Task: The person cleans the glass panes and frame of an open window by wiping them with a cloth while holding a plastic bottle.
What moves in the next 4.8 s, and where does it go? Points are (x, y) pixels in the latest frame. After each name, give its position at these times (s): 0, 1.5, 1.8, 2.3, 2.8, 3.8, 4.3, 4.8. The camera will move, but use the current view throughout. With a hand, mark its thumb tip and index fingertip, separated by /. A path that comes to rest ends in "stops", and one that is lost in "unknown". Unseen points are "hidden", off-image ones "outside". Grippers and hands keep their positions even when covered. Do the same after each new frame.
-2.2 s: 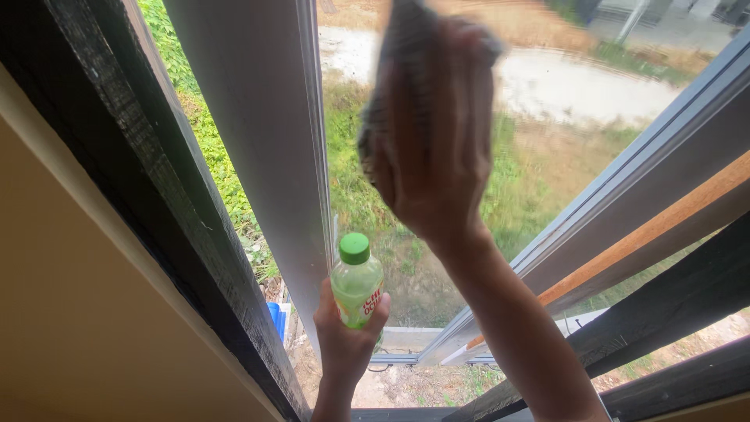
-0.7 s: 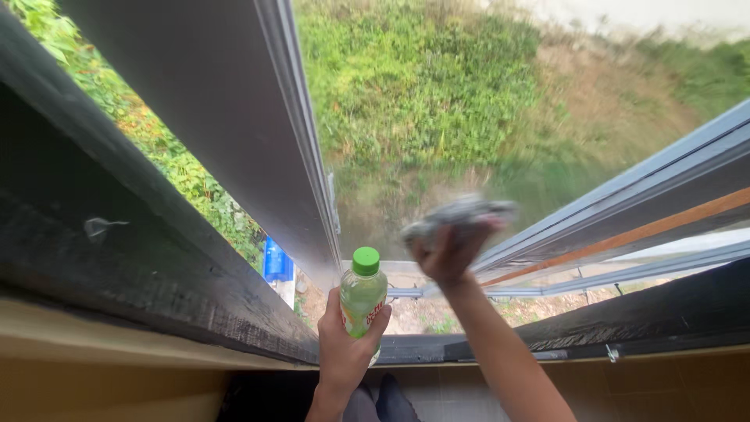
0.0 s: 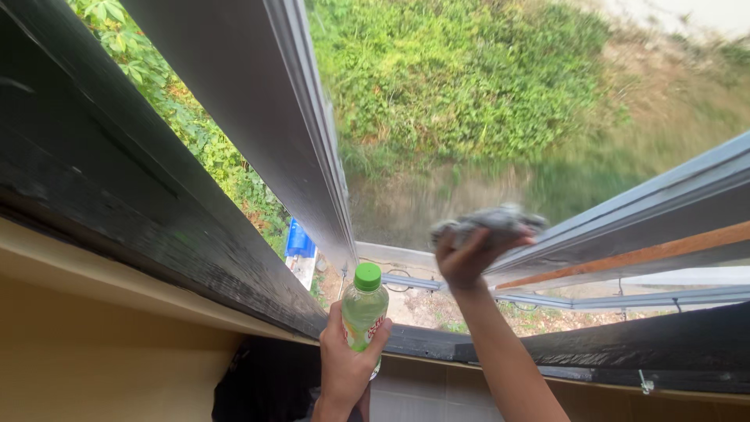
plastic bottle with green cap: (364, 314) (354, 320) (367, 318) (378, 320) (383, 328) (368, 335) (413, 351) (408, 341)
grey checked cloth: (486, 226) (393, 244) (485, 262) (487, 262) (484, 261) (483, 261) (493, 261) (489, 260)
left hand: (387, 323)/(367, 308) (369, 322)/(360, 314) (382, 318)/(371, 311) (394, 315)/(385, 311) (398, 322)/(390, 319) (381, 326)/(378, 327) (423, 344)/(413, 343) (422, 344)/(412, 342)
right hand: (449, 232)/(485, 231) (390, 253)/(399, 247) (458, 267)/(477, 265) (462, 268)/(484, 265) (458, 268)/(479, 264) (459, 267)/(476, 264) (470, 267)/(490, 263) (464, 269)/(486, 265)

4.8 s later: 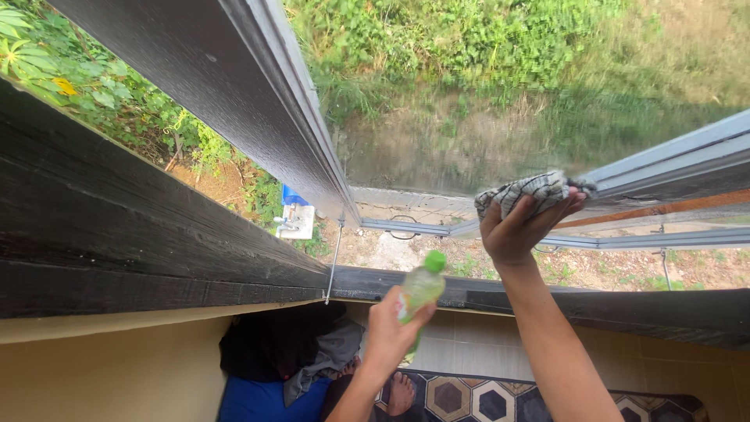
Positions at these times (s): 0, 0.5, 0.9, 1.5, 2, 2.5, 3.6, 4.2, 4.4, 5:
plastic bottle with green cap: (417, 302) (366, 281) (363, 292) (359, 310) (364, 303) (350, 280) (344, 310) (340, 316) (341, 314) (369, 320)
grey checked cloth: (532, 193) (440, 221) (510, 174) (461, 221) (480, 166) (415, 211) (387, 185) (427, 208) (456, 208) (548, 193)
left hand: (436, 307)/(423, 302) (387, 279)/(373, 271) (383, 290)/(371, 276) (385, 310)/(372, 295) (389, 305)/(376, 290) (373, 281)/(358, 268) (367, 310)/(353, 296) (363, 317)/(350, 301) (365, 317)/(350, 301) (395, 323)/(379, 307)
right hand: (493, 207)/(529, 200) (427, 231)/(412, 218) (454, 192)/(500, 184) (439, 224)/(474, 220) (437, 188)/(457, 176) (404, 220)/(378, 208) (381, 203)/(362, 189) (422, 220)/(409, 207) (440, 220)/(442, 213) (510, 202)/(552, 194)

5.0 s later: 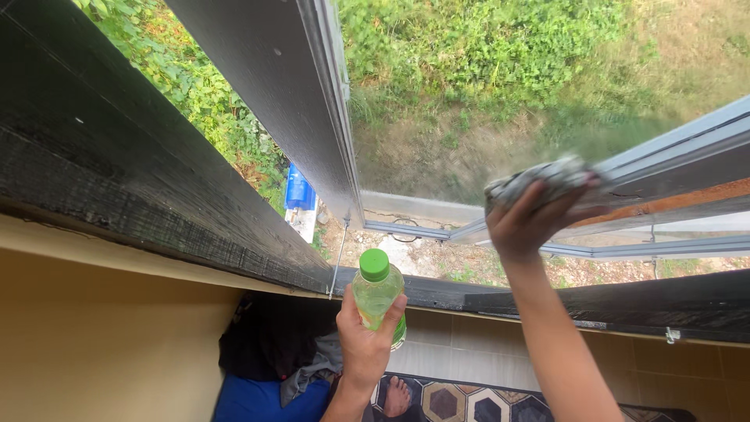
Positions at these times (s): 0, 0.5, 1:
grey checked cloth: (541, 188) (493, 209) (574, 128)
right hand: (507, 196)/(544, 187) (478, 214)/(483, 201) (510, 156)/(556, 132)

